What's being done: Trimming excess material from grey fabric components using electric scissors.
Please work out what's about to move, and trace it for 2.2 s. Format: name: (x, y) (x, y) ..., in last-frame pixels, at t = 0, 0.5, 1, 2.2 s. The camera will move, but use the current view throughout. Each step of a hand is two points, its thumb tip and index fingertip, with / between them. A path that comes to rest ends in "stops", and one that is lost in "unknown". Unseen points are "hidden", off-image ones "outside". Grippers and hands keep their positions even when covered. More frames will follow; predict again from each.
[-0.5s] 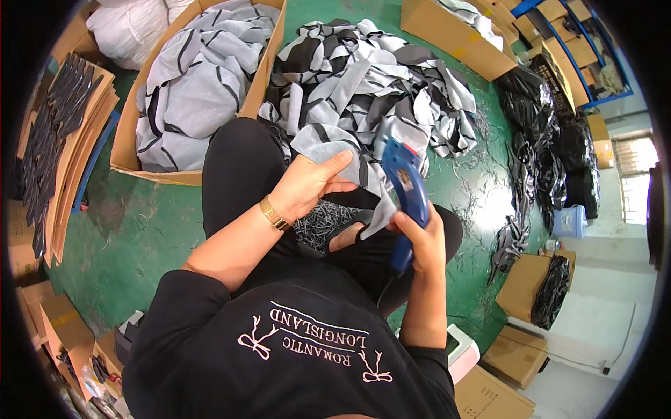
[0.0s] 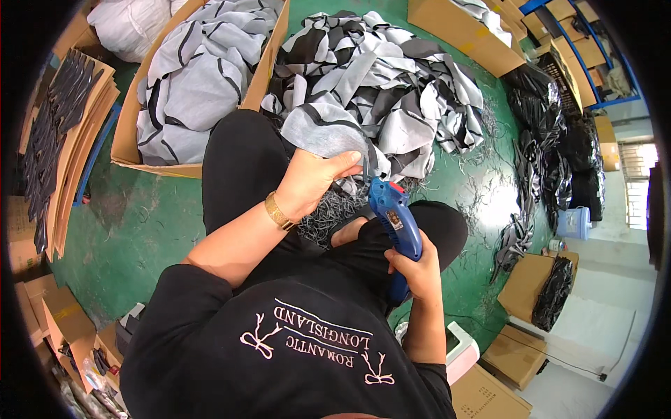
blue electric scissors: (401, 227) (406, 226) (426, 184) (405, 183)
grey fabric piece with black stripe: (330, 133) (337, 135) (361, 157) (356, 161)
left hand: (355, 154)/(354, 138) (358, 166)/(358, 150) (366, 194)/(375, 174) (363, 154)/(370, 154)
right hand: (388, 255)/(394, 236) (394, 254)/(398, 234) (399, 209)/(414, 192) (385, 210)/(398, 191)

